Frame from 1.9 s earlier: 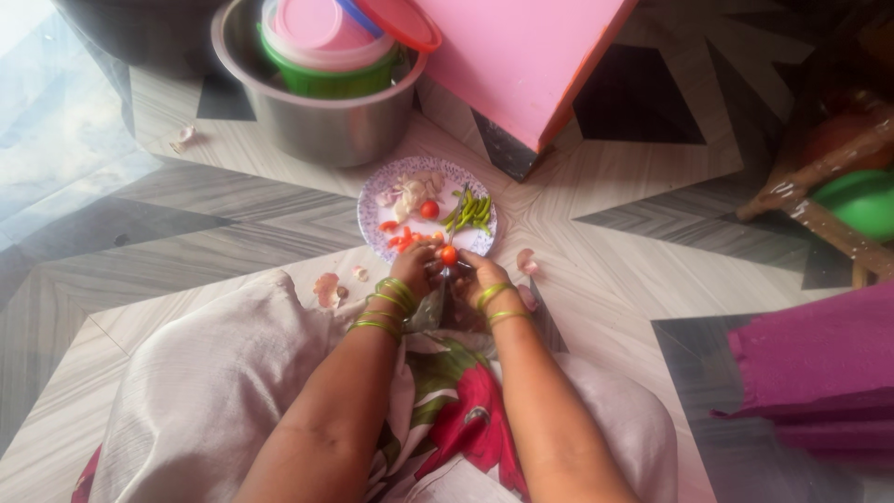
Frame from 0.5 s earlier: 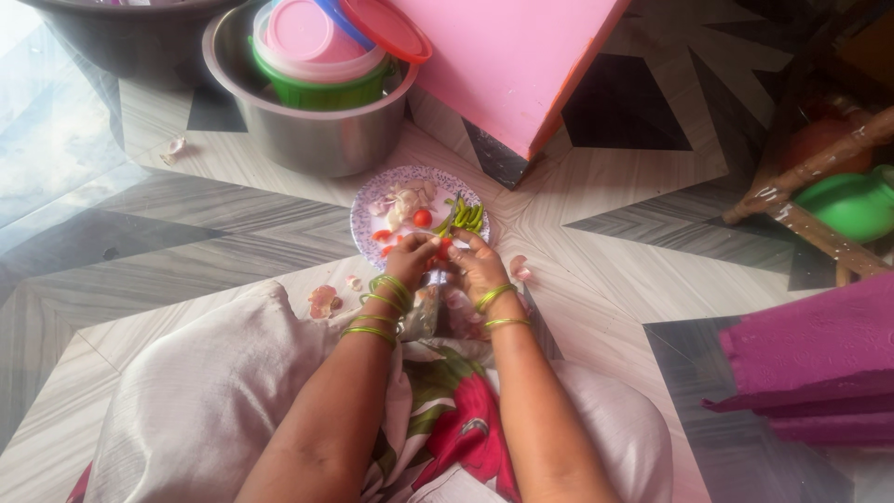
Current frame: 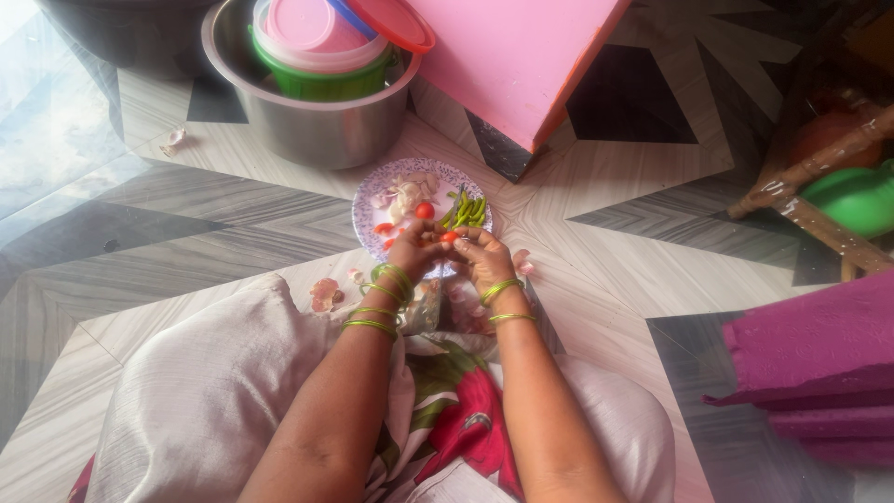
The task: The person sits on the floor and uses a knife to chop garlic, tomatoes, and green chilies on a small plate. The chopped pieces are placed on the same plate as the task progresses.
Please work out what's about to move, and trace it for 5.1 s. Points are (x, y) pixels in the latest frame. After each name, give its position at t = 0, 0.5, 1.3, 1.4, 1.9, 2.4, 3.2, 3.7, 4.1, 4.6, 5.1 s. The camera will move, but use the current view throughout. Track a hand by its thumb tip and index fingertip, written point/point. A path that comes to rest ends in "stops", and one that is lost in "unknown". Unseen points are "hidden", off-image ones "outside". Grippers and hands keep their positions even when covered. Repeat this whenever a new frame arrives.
red tomato piece: (450, 238) (438, 257) (424, 243) (435, 240) (452, 235) (445, 253) (452, 241) (454, 238) (443, 266) hidden hidden
left hand: (449, 244)/(443, 231) (443, 256)/(441, 247) (422, 233)/(425, 226) (440, 243)/(443, 239) (450, 240)/(448, 233) (438, 249)/(440, 252) (445, 241)/(442, 239) (448, 245)/(449, 233) (442, 267)/(440, 266) (406, 235)/(399, 230) (397, 203)/(391, 197)
right hand: (458, 243)/(459, 232) (447, 254)/(450, 252) (462, 243)/(466, 234) (454, 257)/(454, 242) (460, 239)/(460, 232) (456, 250)/(457, 244) (459, 241)/(458, 235) (462, 239)/(461, 232) (455, 270)/(453, 265) (450, 239)/(442, 232) (453, 261)/(448, 251)

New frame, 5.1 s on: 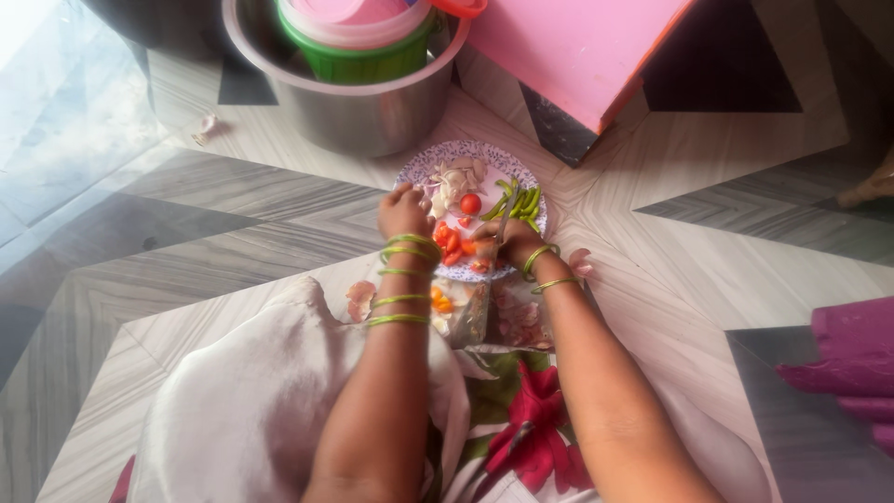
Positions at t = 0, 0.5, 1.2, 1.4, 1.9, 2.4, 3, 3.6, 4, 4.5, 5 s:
orange-red tomato half: (471, 249) (493, 252) (473, 256) (482, 236) (478, 248) (469, 258) (469, 245) (475, 242) (482, 251) hidden hidden
small round red tomato: (471, 204) (471, 204) (471, 204) (471, 204) (471, 204) (471, 204) (471, 204) (471, 204) (471, 204) (460, 207) (503, 219)
left hand: (417, 192)/(411, 184) (477, 247)/(480, 243) (471, 253)/(469, 250) (466, 236)/(468, 230) (470, 247)/(471, 243) (468, 254)/(467, 254) (472, 245)/(471, 246) (472, 245)/(473, 238) (451, 248)/(453, 230) (431, 200)/(430, 207) (422, 197)/(425, 196)
right hand: (480, 254)/(475, 243) (511, 245)/(505, 243) (483, 253)/(480, 249) (495, 239)/(493, 226) (488, 248)/(485, 243) (479, 256)/(477, 256) (480, 251)/(479, 244) (488, 240)/(489, 241) (487, 251)/(486, 247) (455, 231)/(458, 204) (507, 208)/(503, 210)

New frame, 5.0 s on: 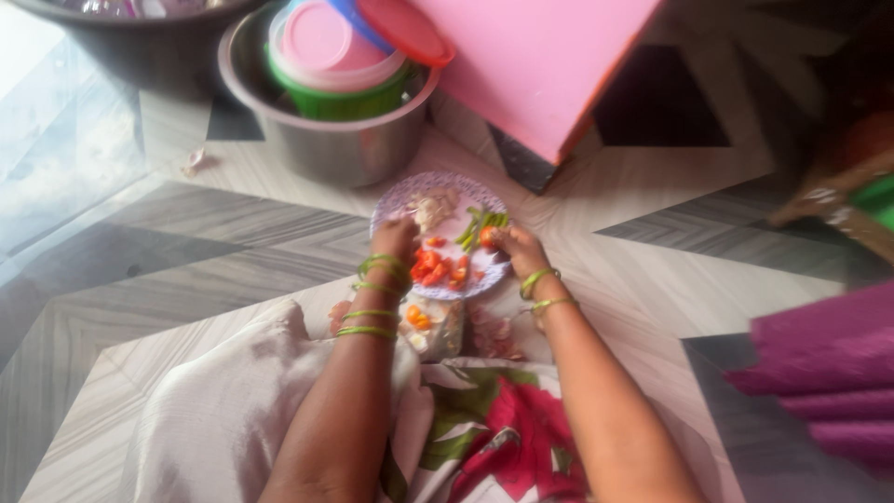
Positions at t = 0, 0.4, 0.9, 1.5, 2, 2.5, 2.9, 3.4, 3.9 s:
small round red tomato: (489, 238) (474, 272) (460, 291) (462, 267) (470, 268) (457, 270) (460, 274) (455, 275) (431, 262)
left hand: (415, 222)/(417, 222) (469, 280)/(469, 258) (459, 289)/(457, 283) (451, 261)/(459, 253) (467, 268)/(465, 259) (455, 275)/(456, 275) (452, 260)/(451, 257) (453, 277)/(453, 271) (434, 265)/(437, 259)
right hand: (493, 232)/(489, 234) (485, 269)/(477, 263) (472, 286)/(465, 285) (482, 261)/(473, 263) (480, 266)/(476, 259) (465, 274)/(464, 269) (478, 266)/(475, 258) (468, 273)/(466, 273) (488, 265)/(488, 261)

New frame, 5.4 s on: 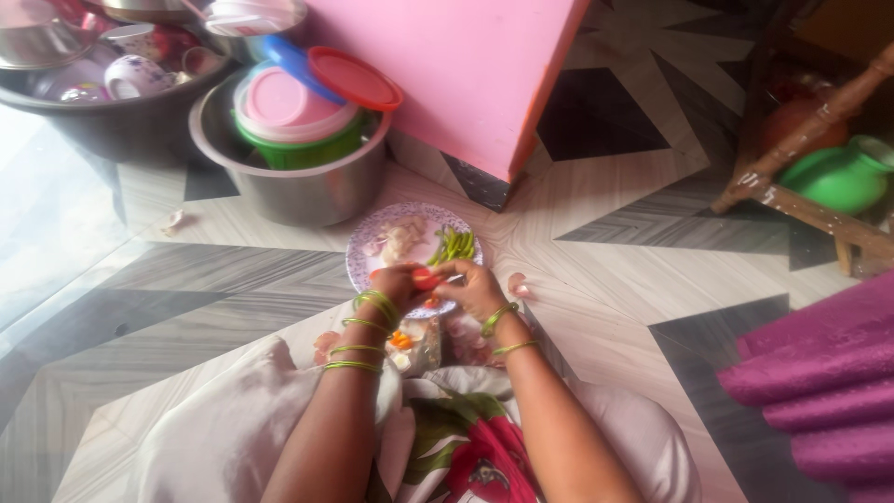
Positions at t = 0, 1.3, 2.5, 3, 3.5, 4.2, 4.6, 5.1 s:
purple-patterned white plate: (415, 260) (415, 260) (415, 260) (415, 260) (415, 260) (415, 260) (391, 258) (409, 260)
left hand: (429, 291)/(428, 276) (417, 283)/(418, 280) (418, 290)/(416, 279) (424, 278)/(426, 279) (427, 290)/(428, 294) (363, 287)/(361, 272) (346, 278)/(341, 256) (351, 281)/(346, 271)
right hand: (437, 292)/(436, 278) (440, 279)/(438, 266) (432, 295)/(430, 281) (430, 281)/(427, 276) (436, 292)/(436, 292) (448, 281)/(443, 282) (445, 286)/(438, 282) (468, 270)/(455, 268)

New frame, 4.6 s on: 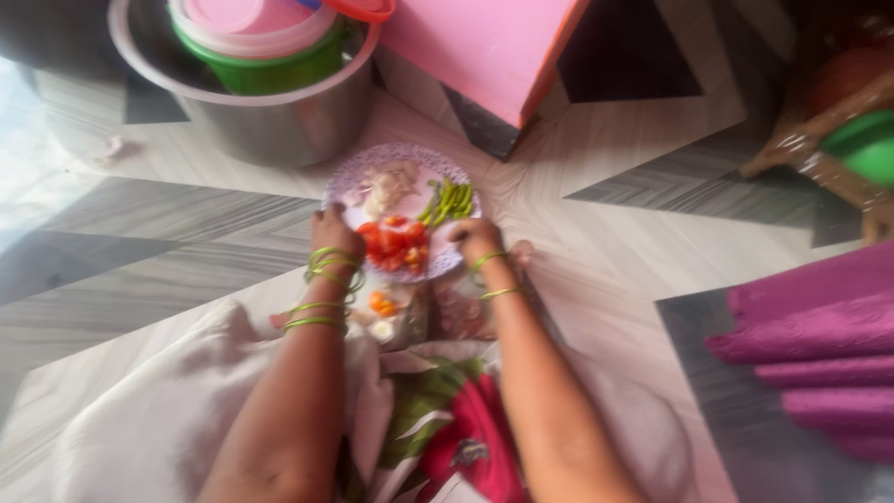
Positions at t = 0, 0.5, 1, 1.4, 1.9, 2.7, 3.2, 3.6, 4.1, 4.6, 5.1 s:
purple-patterned white plate: (402, 212) (422, 216) (424, 216) (428, 214) (424, 220) (411, 225) stops
green chili: hidden hidden hidden hidden (464, 215) (523, 220) (497, 257) (467, 298) (461, 284) (431, 244) (434, 249)
left hand: (352, 233)/(347, 207) (358, 235)/(352, 224) (370, 237)/(355, 210) (376, 255)/(337, 256) (369, 253)/(356, 250) (414, 295)/(404, 280) (435, 300)/(440, 268) (439, 308)/(424, 303) (427, 302)/(421, 282) (431, 246)/(430, 245) (434, 252)/(433, 244)
right hand: (461, 243)/(454, 238) (488, 226)/(473, 223) (497, 220)/(497, 200) (503, 224)/(512, 212) (444, 239)/(442, 227) (521, 211)/(529, 206) (493, 239)/(493, 242) (467, 281)/(453, 282) (458, 269)/(450, 263) (441, 257)/(443, 245) (441, 253)/(440, 241)

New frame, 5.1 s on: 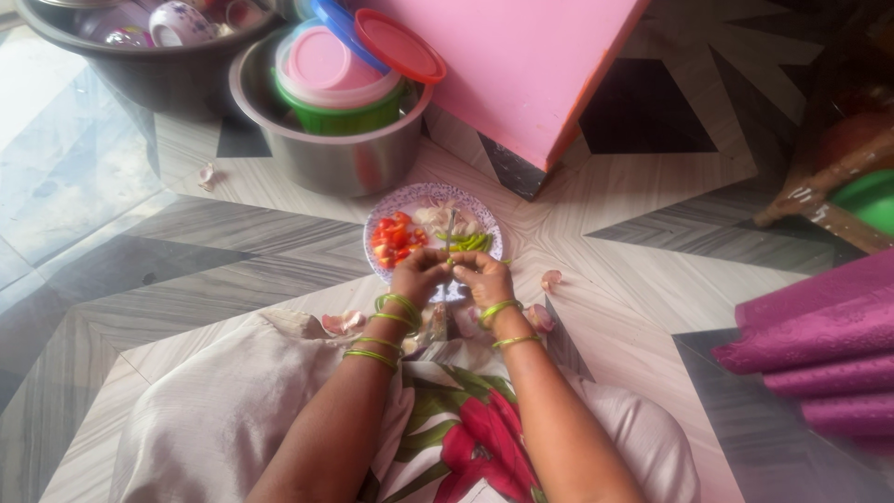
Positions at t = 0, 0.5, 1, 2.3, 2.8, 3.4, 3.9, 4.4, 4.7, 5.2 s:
green chili: (450, 263) (450, 253) (444, 281) (444, 278) stops
green chili: (489, 262) (489, 262) (489, 262) (489, 262) (477, 256) (483, 259) (450, 261) (448, 250) (450, 247) (449, 290)
left hand: (449, 268)/(448, 261) (447, 261)/(445, 257) (441, 273)/(442, 277) (440, 281)/(439, 287) (428, 271)/(421, 276) (424, 273)/(416, 268) (446, 269)/(443, 261) (447, 259)/(444, 255) (446, 262)/(445, 261) (443, 297)/(447, 292)
right hand: (455, 268)/(454, 259) (454, 262)/(453, 259) (445, 274)/(446, 275) (451, 285)/(449, 280) (478, 272)/(477, 261) (480, 262)/(485, 254) (454, 272)/(452, 262) (454, 253)/(451, 252) (456, 256)/(456, 257) (455, 280)/(455, 285)

